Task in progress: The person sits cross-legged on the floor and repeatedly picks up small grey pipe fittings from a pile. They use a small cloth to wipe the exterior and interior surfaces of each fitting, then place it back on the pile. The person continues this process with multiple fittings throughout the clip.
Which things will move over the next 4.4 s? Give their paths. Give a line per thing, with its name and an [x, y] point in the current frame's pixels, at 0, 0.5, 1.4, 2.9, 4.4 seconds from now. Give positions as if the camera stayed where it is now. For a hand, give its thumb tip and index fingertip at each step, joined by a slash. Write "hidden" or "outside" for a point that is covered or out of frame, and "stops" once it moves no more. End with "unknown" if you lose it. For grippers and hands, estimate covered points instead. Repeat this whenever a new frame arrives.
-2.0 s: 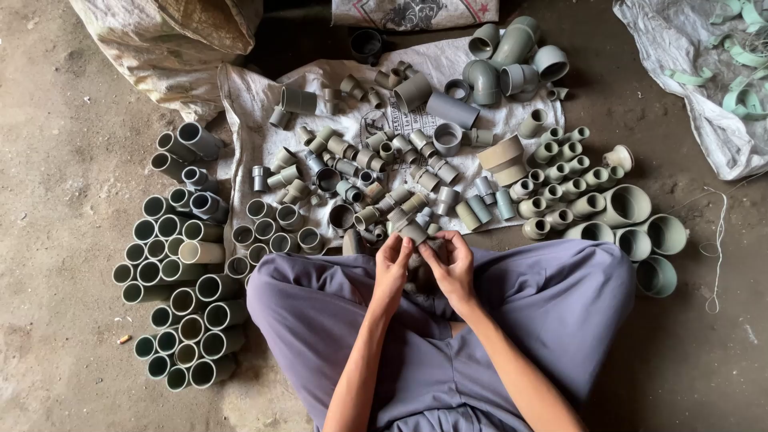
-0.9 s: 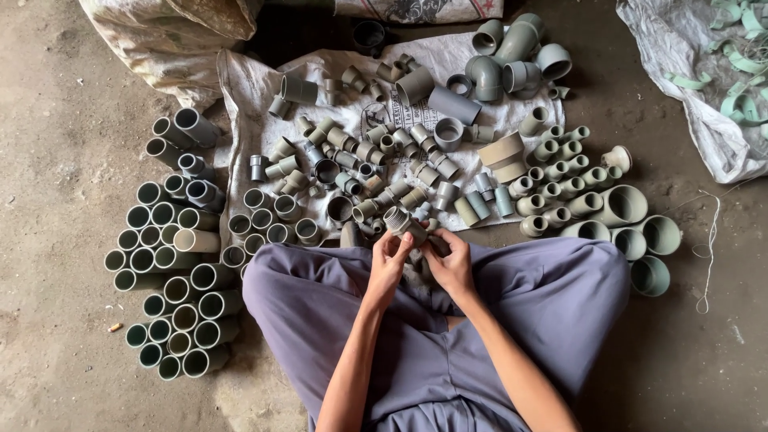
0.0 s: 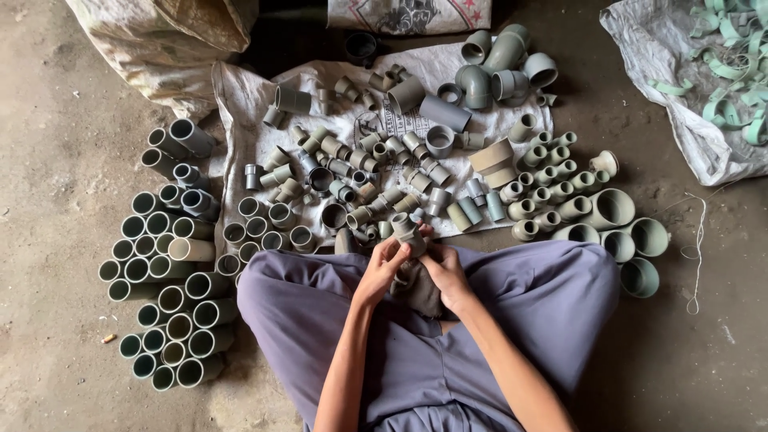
left hand: [419, 233]/[428, 228] [410, 233]/[405, 234] [410, 232]/[412, 223] [417, 247]/[411, 241] [408, 240]/[399, 238]

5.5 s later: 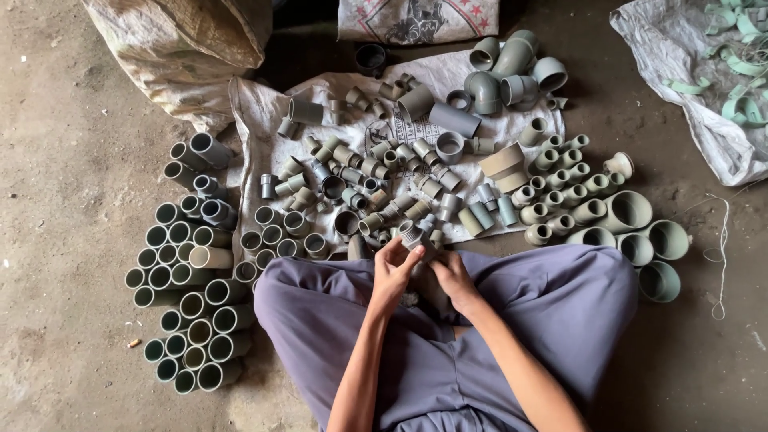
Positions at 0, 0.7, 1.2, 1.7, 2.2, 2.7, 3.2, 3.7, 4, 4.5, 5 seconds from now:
grey threaded pipe fitting: [414, 238] [426, 237] [406, 248] [397, 268] [336, 238] [405, 244] stops
grey-brown wiping cloth: [428, 284] [435, 288] [425, 292] [423, 327] [422, 291] [443, 245] [439, 254] [435, 261] [431, 266] [435, 281] [443, 275]
left hand: [426, 245]/[419, 233] [429, 245]/[428, 234] [427, 255]/[421, 245] [397, 273]/[417, 264] [320, 241]/[347, 219] [410, 251]/[403, 218] [415, 252]/[403, 227] [408, 244]/[397, 224] [411, 248]/[389, 225] [413, 258]/[394, 228] [417, 254]/[396, 223]
right hand: [426, 258]/[431, 269] [435, 258]/[438, 272] [418, 259]/[434, 279] [408, 286]/[404, 296] [435, 241]/[431, 259] [440, 244]/[458, 212] [431, 253]/[438, 226] [432, 245]/[435, 239] [423, 250]/[427, 246] [427, 261]/[429, 258] [429, 254]/[431, 251]

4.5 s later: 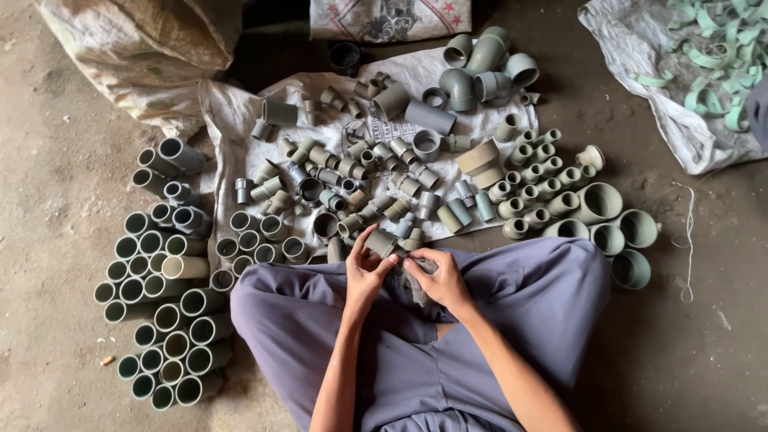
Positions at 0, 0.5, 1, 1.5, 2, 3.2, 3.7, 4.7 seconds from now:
grey threaded pipe fitting: [385, 245] [386, 243] [386, 243] [390, 245] [387, 245] [384, 248] [357, 256] [228, 138]
grey-brown wiping cloth: [415, 281] [423, 274] [425, 275] [421, 273] [418, 272] [417, 292] [409, 297] [398, 257]
left hand: [394, 258]/[373, 229] [397, 254]/[374, 224] [397, 253]/[376, 225] [403, 254]/[384, 230] [401, 249]/[383, 225] [399, 261]/[376, 220] [383, 283]/[353, 241] [249, 140]/[231, 132]
right hand: [406, 261]/[408, 258] [408, 254]/[410, 251] [404, 262]/[405, 249] [406, 265]/[414, 257] [403, 261]/[415, 258] [408, 259]/[412, 254] [402, 258]/[387, 248] [405, 216]/[393, 210]

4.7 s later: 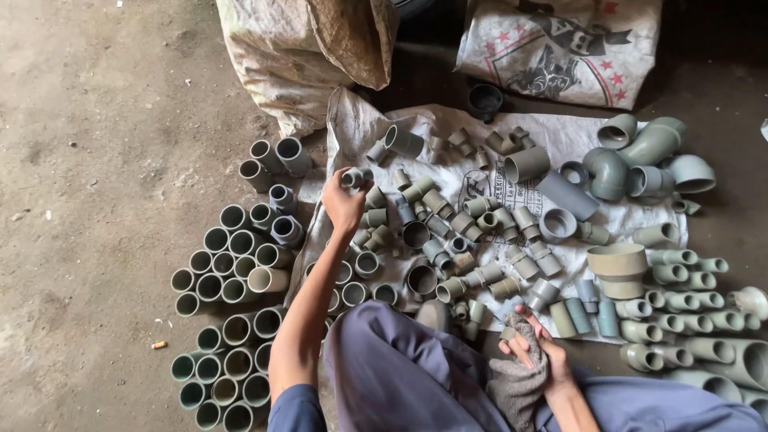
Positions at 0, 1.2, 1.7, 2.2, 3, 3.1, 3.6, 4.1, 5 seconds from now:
grey-brown wiping cloth: [517, 374] [506, 372] [507, 375] [514, 385] [581, 431] outside [545, 423] [560, 426] [545, 429]
grey threaded pipe fitting: [378, 151] [365, 151] [363, 159] [397, 162] [528, 420] [527, 402] [487, 348] [500, 356] [503, 371]
left hand: [370, 183]/[354, 170] [380, 178]/[364, 143] [383, 174]/[361, 150] [414, 177]/[387, 157] outside/[509, 389] outside/[513, 372] [472, 350]/[481, 335] [518, 370]/[498, 337] [514, 378]/[514, 351]
right hand: [537, 329]/[518, 311] [519, 329]/[498, 314] [519, 331]/[500, 314] [525, 339]/[508, 320] [623, 425]/[608, 387] [602, 428]/[608, 388] [528, 386]/[542, 373] [561, 386]/[563, 380] [535, 386]/[536, 384]

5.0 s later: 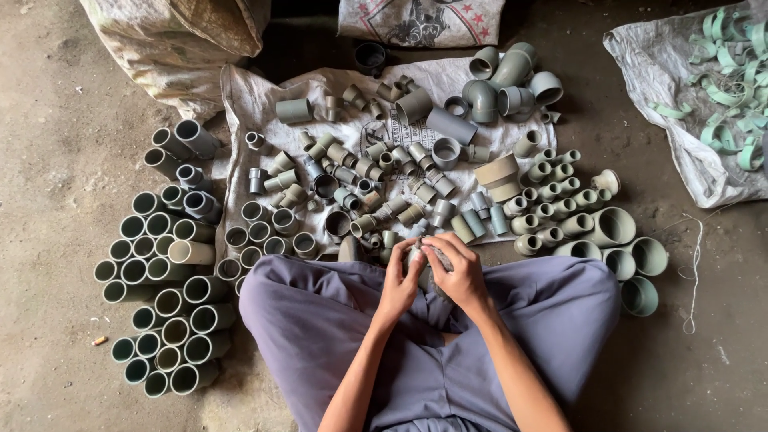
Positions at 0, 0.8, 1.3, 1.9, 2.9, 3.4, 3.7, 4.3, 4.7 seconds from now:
grey-brown wiping cloth: [434, 274] [447, 262] [436, 267] [445, 260] [428, 264] [442, 260] [431, 274] [440, 263] [435, 267]
grey threaded pipe fitting: [413, 257] [408, 250] [409, 252] [417, 253] [405, 249] [419, 253] [402, 243] [412, 241] [410, 242]
left hand: [418, 255]/[417, 237] [393, 247]/[401, 232] [396, 245]/[408, 241] [406, 250]/[420, 244] [395, 251]/[404, 240] [423, 259]/[417, 236] [397, 250]/[397, 232] [402, 252]/[397, 230] [408, 253]/[398, 228]
right hand: [424, 245]/[423, 242] [451, 235]/[451, 230] [430, 256]/[433, 248] [443, 243]/[444, 238] [417, 267]/[416, 241] [436, 251]/[441, 242] [421, 263]/[428, 260] [443, 245]/[446, 240] [425, 254]/[430, 248]

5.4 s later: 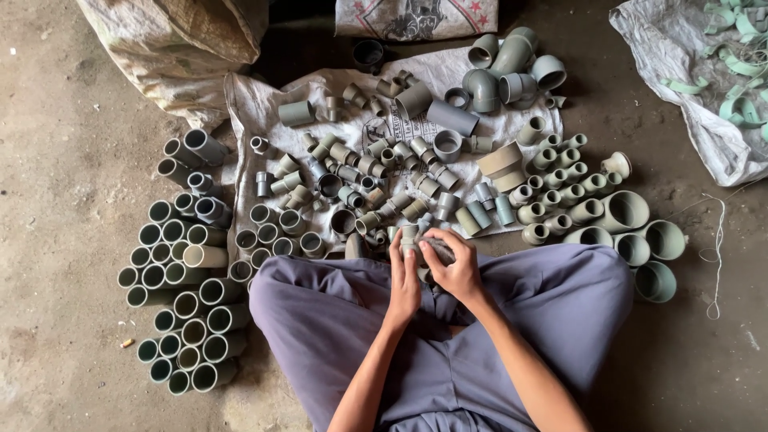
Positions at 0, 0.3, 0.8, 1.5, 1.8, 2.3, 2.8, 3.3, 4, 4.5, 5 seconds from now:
grey-brown wiping cloth: [436, 258] [434, 261] [438, 261] [440, 260] [423, 270] [434, 263] [438, 261] [437, 263] [444, 258] [434, 266] [430, 259]
left hand: [409, 252]/[402, 227] [383, 246]/[380, 227] [404, 248]/[397, 229] [413, 252]/[407, 228] [387, 250]/[386, 232] [414, 249]/[408, 231] [414, 249]/[414, 233] [412, 246]/[414, 234] [405, 243]/[408, 229] [397, 245]/[400, 223] [406, 247]/[405, 223]
right hand: [421, 243]/[425, 238] [426, 247]/[429, 241] [434, 243]/[437, 237] [429, 245]/[430, 241] [405, 264]/[403, 259] [427, 245]/[428, 242] [432, 241]/[433, 237] [430, 246]/[432, 239] [441, 240]/[443, 232] [426, 250]/[427, 242] [422, 238]/[423, 234]

